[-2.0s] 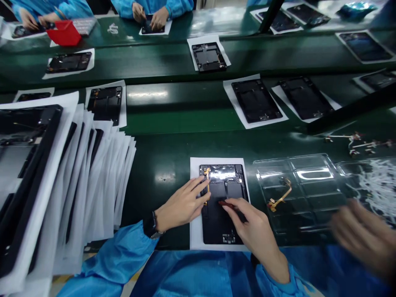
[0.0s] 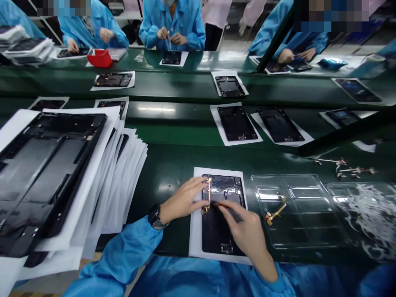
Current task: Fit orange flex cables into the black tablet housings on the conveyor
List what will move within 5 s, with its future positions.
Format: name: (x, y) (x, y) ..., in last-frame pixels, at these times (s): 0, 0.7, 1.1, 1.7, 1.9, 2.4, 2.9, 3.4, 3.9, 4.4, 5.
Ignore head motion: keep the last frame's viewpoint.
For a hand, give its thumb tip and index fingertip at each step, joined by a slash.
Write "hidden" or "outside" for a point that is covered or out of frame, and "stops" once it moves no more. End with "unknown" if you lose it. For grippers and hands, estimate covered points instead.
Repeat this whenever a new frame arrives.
black tablet housing on white sheet: (223, 214) (163, 137) (149, 119) stops
black tablet housing on white sheet: (236, 124) (236, 124) (236, 124) (231, 118) (233, 145) (225, 203) (225, 203) (221, 204) stops
orange flex cable: (209, 194) (161, 138) (139, 113) stops
orange flex cable: (277, 211) (277, 211) (282, 207) (291, 208) (291, 209) (322, 215) (261, 205) (208, 177) (206, 178) stops
small dark pry tool: (218, 204) (282, 225) (275, 216) (282, 227) (290, 227) (356, 238) hidden hidden hidden hidden hidden
right hand: (223, 206)/(218, 202) (279, 222)/(274, 214) (272, 217)/(263, 211) (284, 225)/(278, 218) (284, 223)/(283, 218) (335, 223)/(335, 219) (274, 200)/(263, 199) (211, 170)/(210, 173) (210, 168)/(207, 169) (205, 168)/(204, 167) (205, 172)/(208, 163)

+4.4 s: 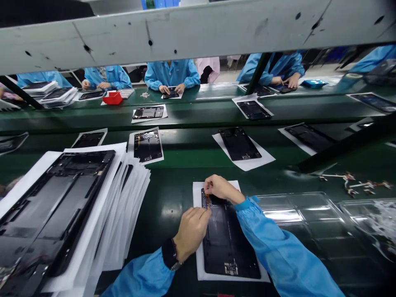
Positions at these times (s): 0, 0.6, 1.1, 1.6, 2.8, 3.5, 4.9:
left hand: (208, 215)/(212, 214) (206, 217)/(212, 212) (207, 218)/(212, 215) (210, 222)/(213, 220) (211, 222)/(213, 219) (210, 224)/(214, 217) (205, 234)/(206, 208)
right hand: (207, 192)/(206, 191) (207, 196)/(210, 186) (206, 194)/(208, 185) (207, 194)/(209, 184) (207, 194)/(210, 184) (213, 187)/(211, 185) (214, 227)/(211, 223)

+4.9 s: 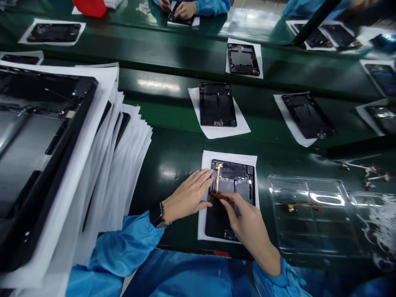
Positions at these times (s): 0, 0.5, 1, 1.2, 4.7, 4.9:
black tablet housing on white sheet: (217, 104) (217, 104) (217, 104) (217, 104) (214, 206) (225, 205)
orange flex cable: (217, 179) (218, 179) (216, 182) (217, 182) (299, 62) (299, 62)
small dark pry tool: (222, 197) (214, 193) (214, 195) (218, 194) hidden hidden
left hand: (210, 205)/(217, 181) (211, 203)/(217, 181) (210, 204)/(216, 182) (210, 205)/(215, 183) (221, 166)/(218, 168) (218, 165)/(216, 166)
right hand: (223, 201)/(221, 196) (214, 197)/(213, 199) (215, 197)/(216, 201) (221, 198)/(220, 197) unknown

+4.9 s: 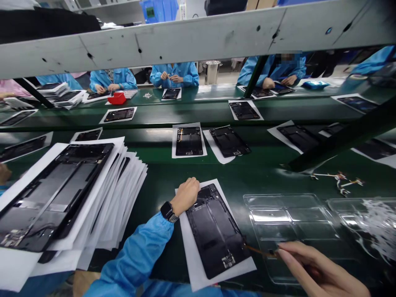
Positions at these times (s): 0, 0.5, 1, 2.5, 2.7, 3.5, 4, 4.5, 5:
black tablet housing on white sheet: (215, 229) (215, 217) (215, 219) (212, 217) stops
left hand: (198, 188)/(196, 189) (197, 178)/(197, 178) (207, 180)/(206, 182) (195, 202)/(199, 202) (195, 204)/(199, 202) (194, 205)/(199, 203) (196, 208)/(200, 206) stops

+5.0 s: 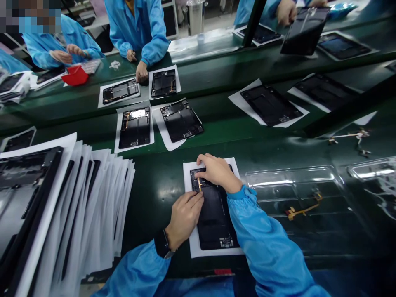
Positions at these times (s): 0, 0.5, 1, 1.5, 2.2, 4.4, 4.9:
black tablet housing on white sheet: (181, 120) (181, 120) (181, 120) (181, 120) (181, 120) hidden (132, 129)
orange flex cable: (199, 185) (200, 186) (187, 193) (164, 197) (157, 201) (154, 115) (154, 115)
small dark pry tool: hidden hidden (219, 202) (198, 207) (199, 207) hidden hidden
left hand: (200, 204)/(205, 199) (201, 208)/(205, 200) (195, 212)/(202, 206) (195, 214)/(194, 190) (197, 218)/(193, 190) unknown
right hand: (196, 175)/(200, 165) (201, 168)/(200, 165) (214, 203)/(214, 203) (202, 209)/(199, 211) (198, 210)/(199, 211) unknown

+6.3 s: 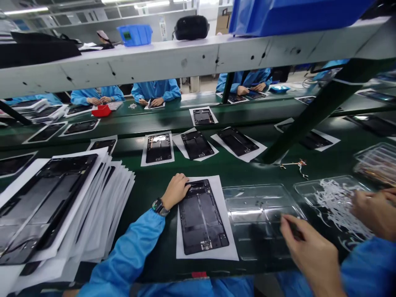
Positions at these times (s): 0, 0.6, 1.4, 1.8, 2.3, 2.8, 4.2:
orange flex cable: (277, 216) (256, 230) (185, 198) (187, 197) (188, 197) (188, 198) (187, 201)
small dark pry tool: (296, 232) (284, 247) hidden hidden hidden hidden hidden
left hand: (189, 184)/(188, 182) (189, 179)/(188, 178) (178, 205)/(180, 208) (183, 206)/(187, 204) (182, 206)/(187, 202) (182, 206)/(186, 203) (189, 216)/(190, 207)
right hand: (282, 222)/(282, 218) (262, 239)/(258, 230) (184, 186)/(183, 189) (184, 188)/(185, 185) (184, 192)/(186, 184) (183, 190)/(186, 182) (185, 185)/(189, 180)

